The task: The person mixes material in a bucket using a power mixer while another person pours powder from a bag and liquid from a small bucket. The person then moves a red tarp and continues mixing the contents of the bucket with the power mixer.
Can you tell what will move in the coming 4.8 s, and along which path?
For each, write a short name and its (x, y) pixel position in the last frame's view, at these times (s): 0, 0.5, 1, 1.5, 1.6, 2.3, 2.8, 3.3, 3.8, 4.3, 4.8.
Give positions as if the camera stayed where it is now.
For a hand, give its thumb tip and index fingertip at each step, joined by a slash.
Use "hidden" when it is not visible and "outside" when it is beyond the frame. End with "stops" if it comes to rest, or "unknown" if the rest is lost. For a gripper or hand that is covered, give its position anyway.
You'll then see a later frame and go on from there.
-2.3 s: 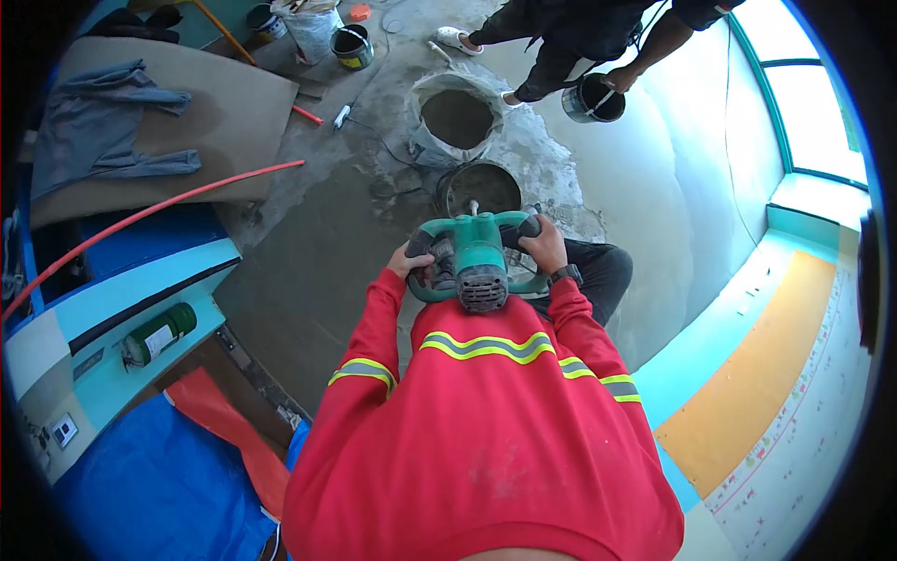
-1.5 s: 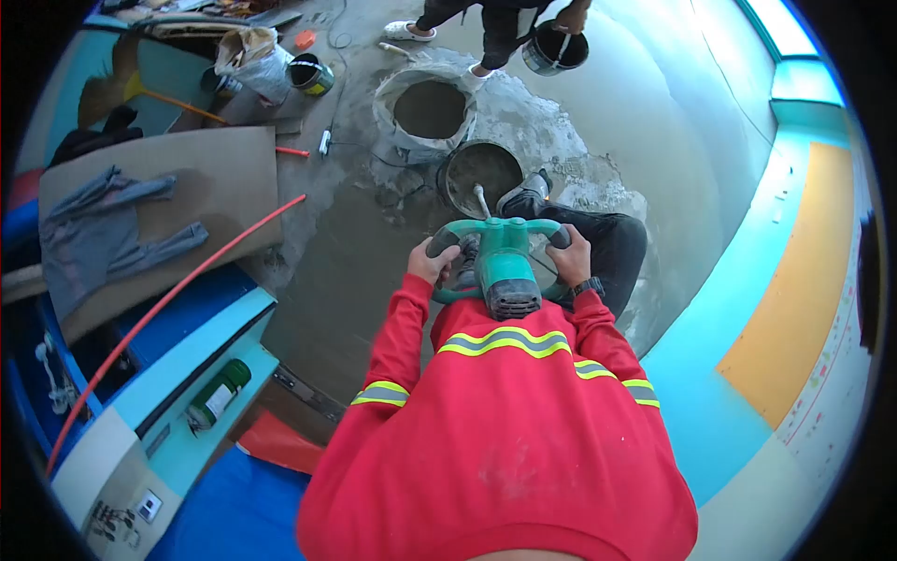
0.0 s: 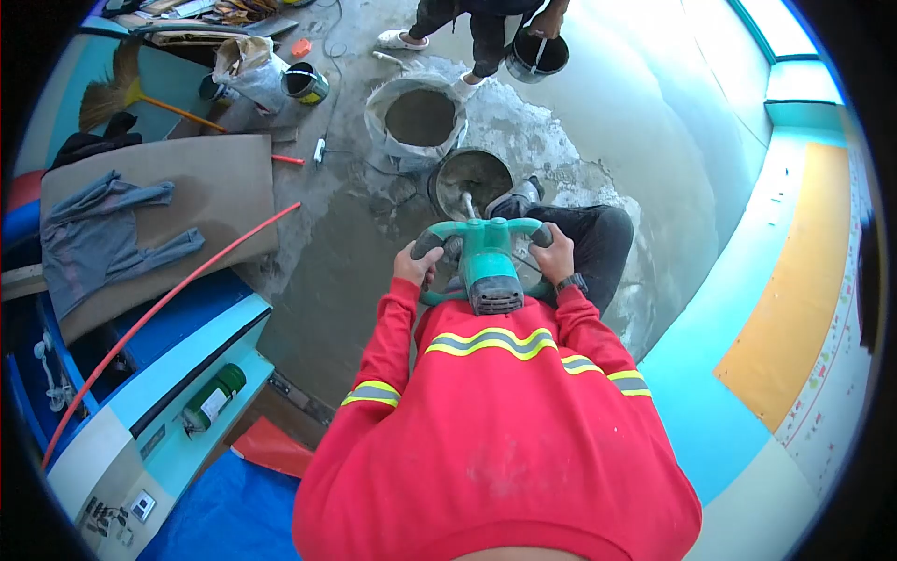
green power mixer: (489, 259) (488, 258) (490, 257) (491, 257) (491, 256) (486, 257) (484, 259) (487, 260) (486, 263) (487, 262) (490, 231)
left hand: (440, 251)/(432, 257) (439, 246)/(430, 252) (440, 246)/(432, 252) (439, 249)/(432, 256) (439, 250)/(431, 255) (436, 253)/(428, 258) (433, 255)/(426, 262) (435, 256)/(430, 259) (434, 252)/(431, 259) (418, 272)/(430, 279) (420, 253)/(438, 265)
right hand: (532, 246)/(539, 230) (531, 241)/(538, 225) (532, 241)/(540, 225) (532, 239)/(539, 224) (531, 239)/(539, 223) (529, 238)/(535, 220) (527, 240)/(534, 221) (529, 242)/(537, 222) (529, 241)/(536, 221) (526, 239)/(533, 223) (526, 202)/(532, 189)

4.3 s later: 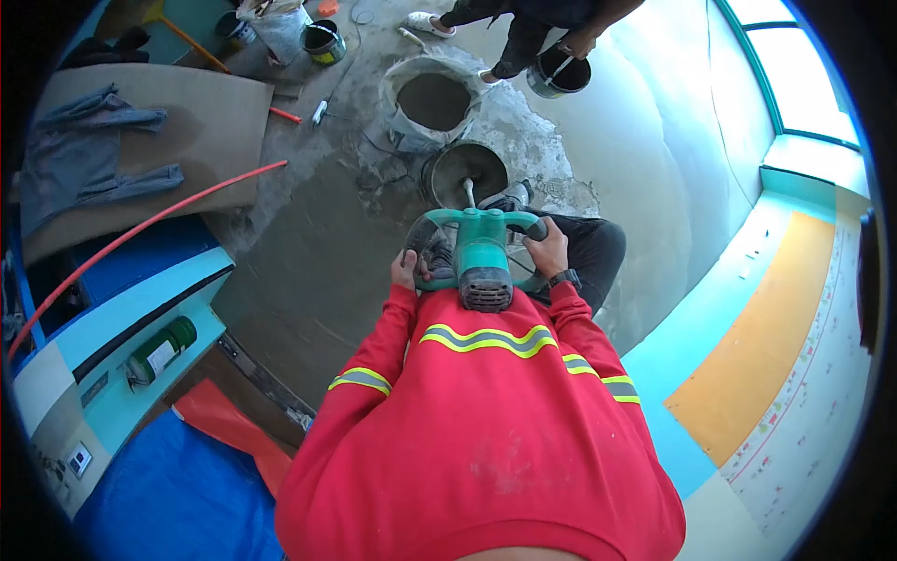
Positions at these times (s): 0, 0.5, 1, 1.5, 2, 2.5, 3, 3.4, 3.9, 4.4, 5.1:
green power mixer: (482, 252) (492, 222) (497, 205) (491, 205) (493, 194) (489, 186) (484, 183) (482, 178) (485, 172) stops
left hand: (410, 249)/(418, 259) (417, 229)/(431, 246) (423, 219)/(438, 237) (420, 227)/(437, 242) (420, 218)/(437, 233) (420, 216)/(440, 230) (418, 214)/(436, 228) (417, 215)/(435, 229) (421, 213)/(443, 227) stops
right hand: (526, 237)/(535, 223) (532, 202)/(539, 191) (533, 185)/(539, 174) (525, 181)/(531, 168) (520, 151)/(532, 152) (507, 138)/(522, 142) (503, 137)/(520, 144) (495, 129)/(512, 135) (498, 124)/(515, 130) stops

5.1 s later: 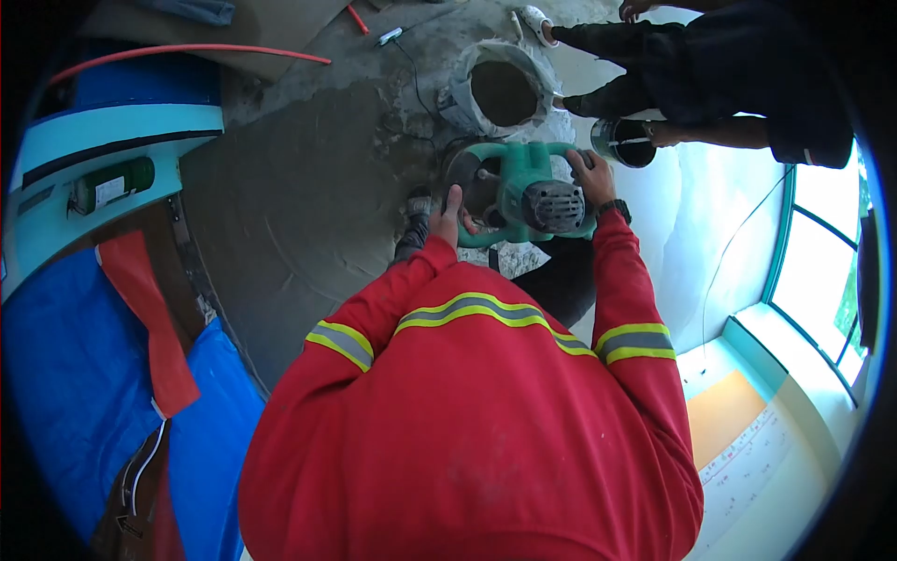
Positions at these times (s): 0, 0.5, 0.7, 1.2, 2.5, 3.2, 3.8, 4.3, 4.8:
green power mixer: (531, 187) (551, 188) (553, 190) (560, 190) (564, 187) (559, 184) (559, 192) (557, 193) (553, 197)
left hand: (454, 186)/(464, 211) (474, 188)/(484, 216) (477, 190)/(487, 215) (488, 192)/(497, 215) (495, 188)/(504, 211) (491, 189)/(500, 210) (495, 196)/(503, 218) (492, 196)/(501, 213) (489, 192)/(496, 209)
right hand: (570, 153)/(575, 166) (588, 148)/(590, 156) (592, 151)/(593, 158) (595, 146)/(597, 156) (597, 143)/(597, 155) (591, 141)/(594, 147) (591, 145)/(591, 157) stops

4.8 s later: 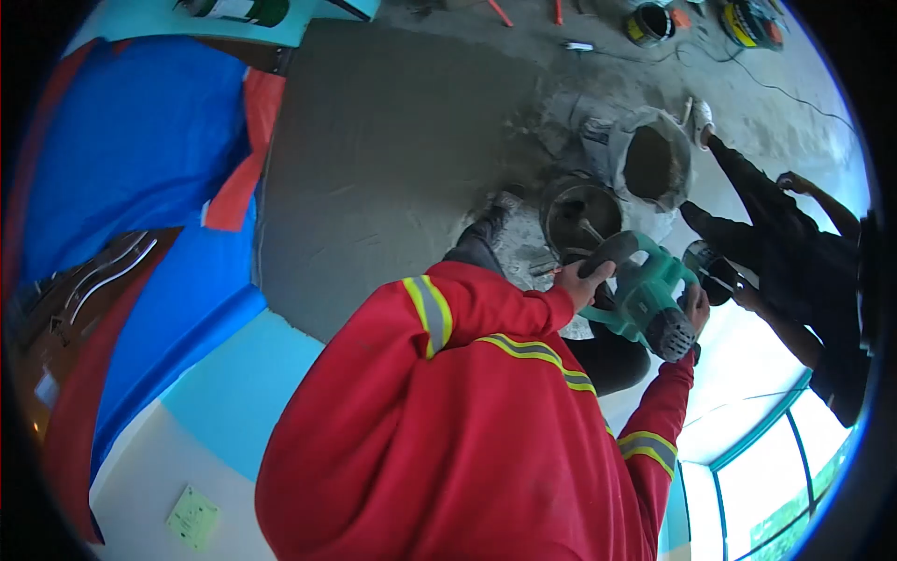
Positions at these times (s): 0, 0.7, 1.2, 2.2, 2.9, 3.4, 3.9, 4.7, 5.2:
green power mixer: (648, 300) (642, 296) (642, 288) (628, 314) (634, 321) (633, 323) (626, 317) (625, 307) (621, 303)
red and blue tarp: (147, 140) (147, 140) (147, 140) (147, 140) (230, 124) (287, 98) (168, 119) outside outside
left hand: (610, 265)/(601, 279) (603, 264)/(595, 282) (595, 259)/(588, 278) (415, 204)/(406, 204) (261, 125)/(240, 119) (246, 99)/(232, 98) unknown
right hand: (695, 283)/(685, 286) (690, 280)/(685, 284) (678, 276)/(686, 277) (664, 286)/(677, 271) (669, 291)/(677, 279) (664, 291)/(675, 281) (661, 298)/(675, 284) stops

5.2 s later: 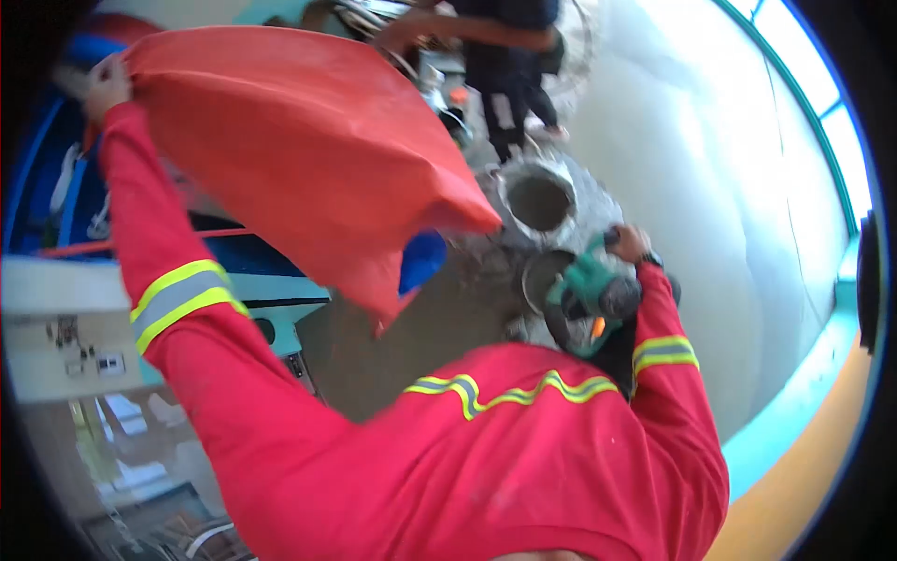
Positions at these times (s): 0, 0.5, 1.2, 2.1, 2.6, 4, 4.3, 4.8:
green power mixer: (594, 286) (592, 286) (589, 283) (547, 331) (569, 301) (575, 302) (575, 303) (585, 294)
red and blue tarp: (315, 147) (342, 131) outside stops
left hand: (118, 57)/(110, 62) (169, 21)/(167, 17) (538, 296)/(536, 297) (502, 300)/(499, 308) (523, 266)/(518, 281) (525, 273)/(520, 286) (519, 281)/(515, 298) (523, 290)/(526, 308)
right hand: (607, 248)/(611, 234) (606, 247)/(608, 229) (610, 256)/(623, 248) (588, 333)/(598, 322) (614, 307)/(619, 305) (614, 293)/(625, 296) (619, 279)/(626, 288) (624, 255)/(634, 267)

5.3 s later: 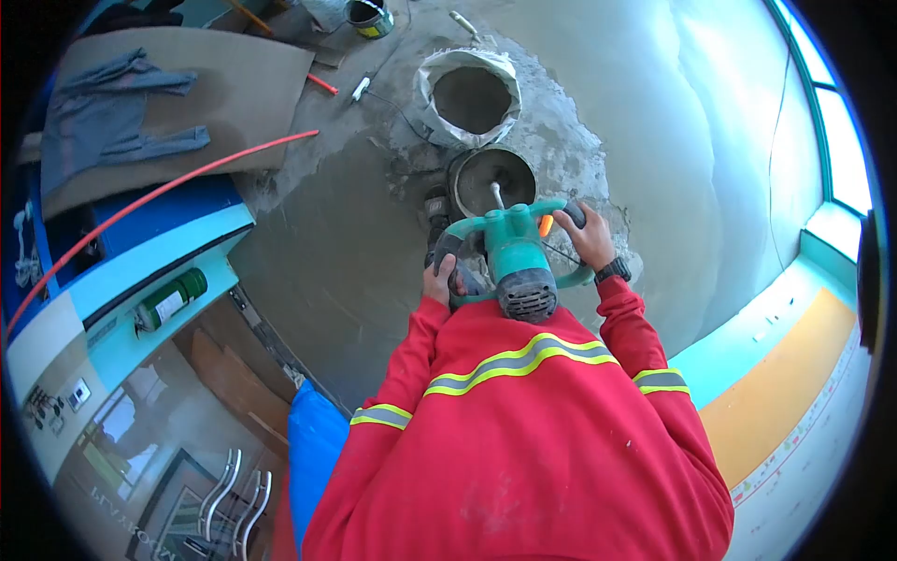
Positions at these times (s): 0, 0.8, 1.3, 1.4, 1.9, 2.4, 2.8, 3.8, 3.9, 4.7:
green power mixer: (516, 254) (524, 265) (531, 256) (528, 247) (513, 231) (522, 229) (548, 219) (538, 207) (540, 207) (536, 200)
left hand: (446, 254)/(453, 269) (447, 256)/(452, 269) (446, 235)/(451, 254) (444, 223)/(449, 244) (428, 202)/(441, 225) (444, 186)/(449, 211) (499, 145)/(483, 165) (498, 136)/(481, 155) stops
right hand: (559, 214)/(570, 215) (575, 225)/(585, 227) (588, 225)/(596, 231) (585, 215)/(592, 221) (579, 198)/(587, 208) (592, 212)/(593, 219) (617, 236)/(605, 242) (598, 227)/(590, 240) (602, 227)/(592, 239) (596, 217)/(588, 234)

